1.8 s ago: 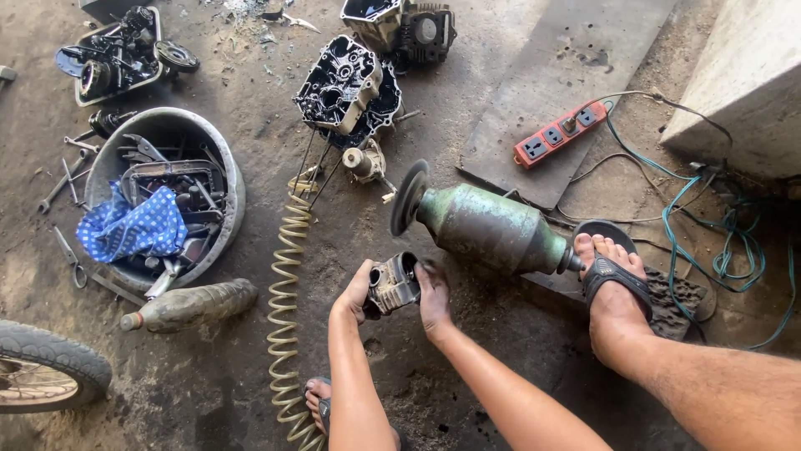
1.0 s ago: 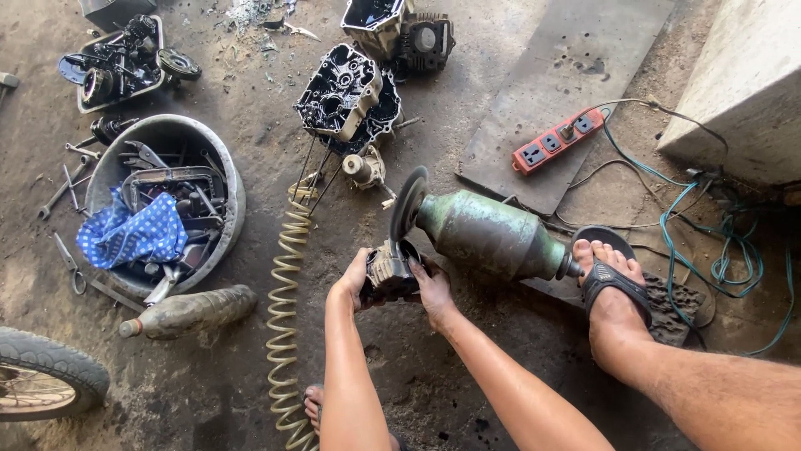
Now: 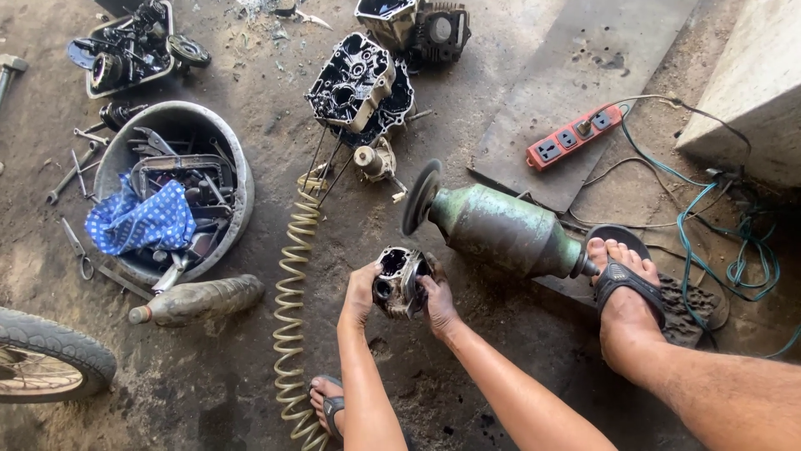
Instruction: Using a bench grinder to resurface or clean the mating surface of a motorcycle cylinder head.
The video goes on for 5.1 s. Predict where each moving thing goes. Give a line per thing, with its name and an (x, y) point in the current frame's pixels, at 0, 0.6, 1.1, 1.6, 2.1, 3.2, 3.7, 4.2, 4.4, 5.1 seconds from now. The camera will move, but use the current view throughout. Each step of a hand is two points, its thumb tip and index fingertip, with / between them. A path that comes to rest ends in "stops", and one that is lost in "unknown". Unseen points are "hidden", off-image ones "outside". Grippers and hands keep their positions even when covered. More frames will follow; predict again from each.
metal motorcycle cylinder head: (402, 282) (398, 267) (394, 260) (391, 262) (398, 261) (391, 265) (388, 264) (389, 254) (390, 252) (392, 266)
left hand: (379, 264)/(393, 263) (373, 253)/(384, 257) (382, 234)/(381, 255) (376, 236)/(382, 257) (378, 239)/(383, 241) (371, 252)/(371, 237) (359, 261)/(374, 249) (361, 243)/(379, 243) (363, 241)/(380, 243) (362, 287)/(376, 269)
right hand: (416, 275)/(425, 255) (408, 263)/(413, 257) (409, 252)/(404, 260) (404, 256)/(403, 262) (411, 261)/(410, 258) (402, 278)/(414, 254) (384, 287)/(404, 261) (386, 271)/(397, 254) (391, 264)/(397, 250) (387, 289)/(409, 258)

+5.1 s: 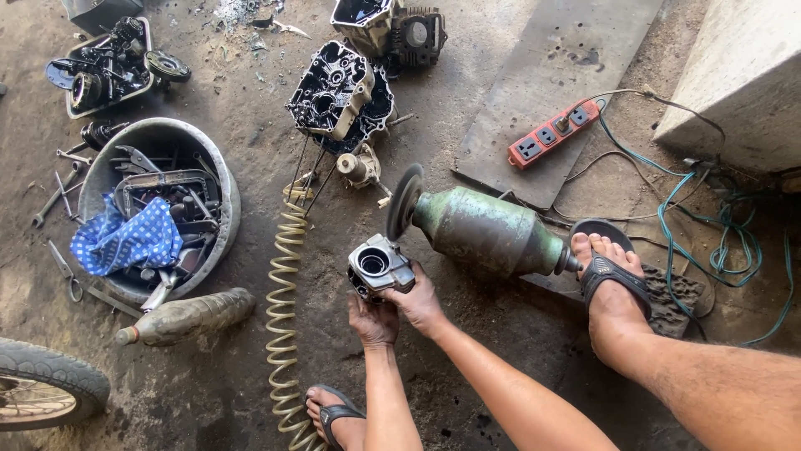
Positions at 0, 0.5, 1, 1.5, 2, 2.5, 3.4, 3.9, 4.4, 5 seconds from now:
left hand: (350, 294)/(363, 275) (334, 285)/(353, 269) (343, 272)/(360, 259) (344, 266)/(364, 257) (338, 273)/(358, 259) (344, 277)/(361, 268) (339, 277)/(355, 266) (338, 277)/(354, 264) (343, 275)/(359, 265) (372, 274)/(378, 267)
right hand: (374, 294)/(395, 262) (382, 279)/(392, 252) (389, 262)/(397, 248) (389, 260)/(402, 247) (383, 268)/(402, 248) (370, 282)/(396, 242) (367, 277)/(386, 259) (360, 273)/(388, 255) (369, 276)/(401, 257) (392, 259)/(407, 246)

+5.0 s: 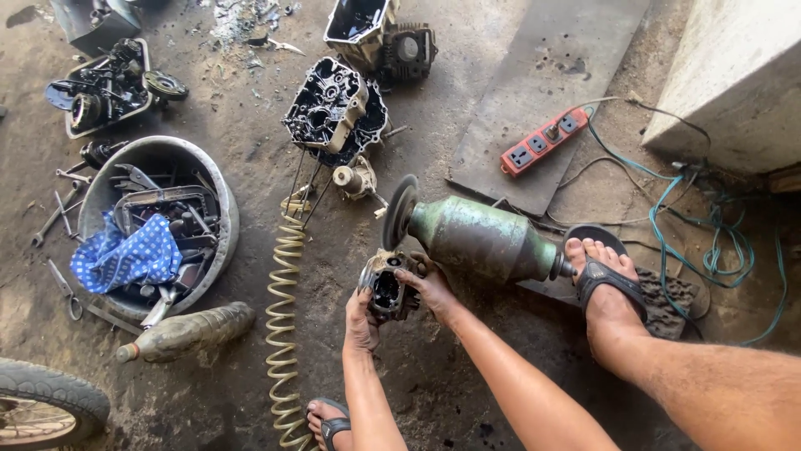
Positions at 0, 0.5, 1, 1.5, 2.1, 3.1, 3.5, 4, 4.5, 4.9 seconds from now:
metal motorcycle cylinder head: (390, 283) (397, 278) (399, 284) (397, 292) (396, 286) (384, 286) (374, 283) (376, 279) (376, 275) (387, 283)
left hand: (369, 285)/(375, 277) (383, 265)/(388, 269) (380, 279)/(382, 274) (379, 294)/(378, 279) (379, 284)/(376, 272) (367, 288)/(371, 274) (351, 280)/(363, 272) (359, 266)/(366, 276) (362, 274)/(356, 266) (371, 278)/(371, 277)
right hand: (389, 270)/(404, 257) (406, 264)/(412, 262) (401, 279)/(408, 269) (394, 292)/(404, 272) (399, 284)/(406, 267) (382, 284)/(400, 274) (370, 277)/(389, 269) (382, 272)/(388, 269) (379, 282)/(389, 264) (390, 283)/(400, 274)

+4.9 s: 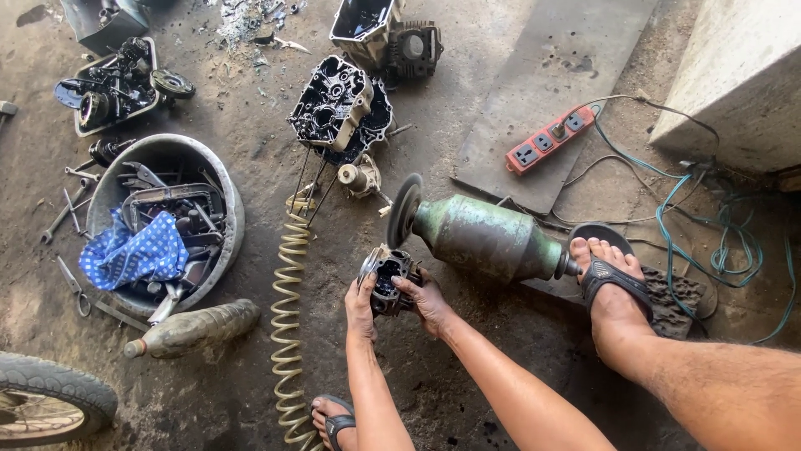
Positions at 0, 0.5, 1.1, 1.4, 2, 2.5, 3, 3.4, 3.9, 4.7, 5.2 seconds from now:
left hand: (374, 274)/(374, 274) (381, 263)/(381, 275) (366, 298)/(374, 289) (360, 286)/(369, 280) (360, 253)/(381, 262) (355, 277)/(377, 272) (354, 279)/(367, 267) (356, 281)/(360, 270) (371, 318)/(366, 285) (380, 297)/(374, 274) (395, 317)/(371, 264)
right hand: (392, 278)/(402, 270) (398, 270)/(402, 273) (372, 304)/(403, 262) (372, 292)/(397, 272) (382, 275)/(405, 261) (382, 298)/(404, 278) (385, 291)/(397, 274) (394, 287)/(402, 270) (398, 291)/(401, 275) (390, 272)/(405, 264) (401, 292)/(412, 262)

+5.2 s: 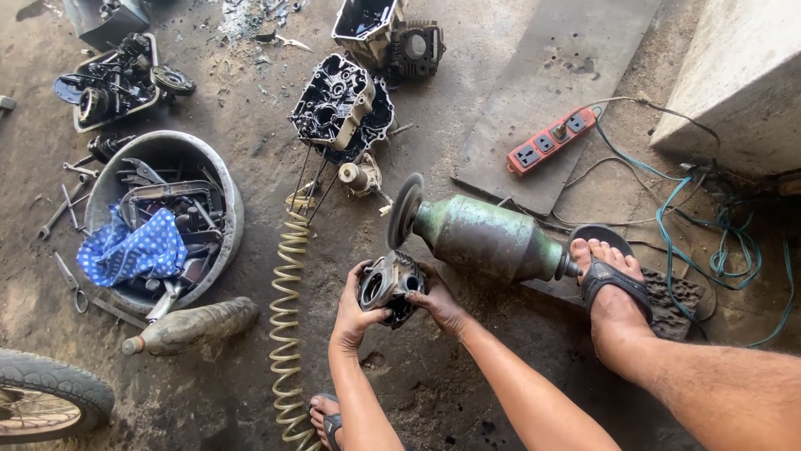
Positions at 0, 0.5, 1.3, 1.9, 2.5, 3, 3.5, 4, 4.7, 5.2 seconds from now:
metal motorcycle cylinder head: (392, 287) (398, 281) (390, 303) (386, 300) (391, 281) (391, 284) (379, 276) (393, 290) (385, 291) (387, 282)
left hand: (395, 317)/(371, 263) (401, 299)/(377, 256) (355, 284)/(359, 255) (362, 271)/(368, 277) (362, 256)/(368, 254) (367, 257)/(370, 257) (352, 245)/(360, 262) (348, 272)/(361, 264) (367, 299)/(367, 281) (357, 265)/(371, 269)
right hand: (402, 292)/(412, 263) (405, 278)/(415, 267) (418, 271)/(403, 274) (407, 274)/(389, 286) (416, 254)/(395, 267) (418, 262)/(394, 269) (397, 260)/(384, 264) (430, 281)/(405, 284) (418, 288)/(394, 299) (399, 277)/(401, 274)

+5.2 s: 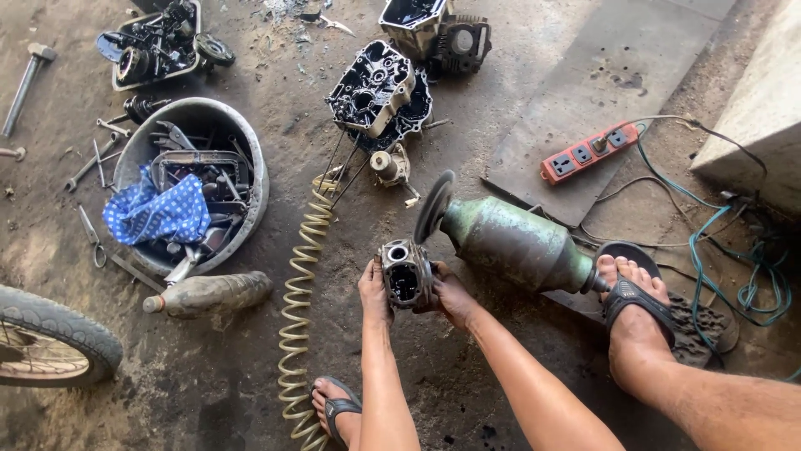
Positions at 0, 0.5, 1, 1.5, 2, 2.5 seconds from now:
left hand: (378, 254)/(392, 260) (391, 253)/(400, 258) (370, 273)/(390, 266) (387, 270)/(389, 252) (374, 268)/(380, 252) (385, 275)/(376, 269)
right hand: (419, 271)/(420, 267) (430, 269)/(433, 268) (422, 285)/(428, 280) (426, 291)/(432, 273) (422, 301)/(430, 277) (410, 324)/(400, 312)

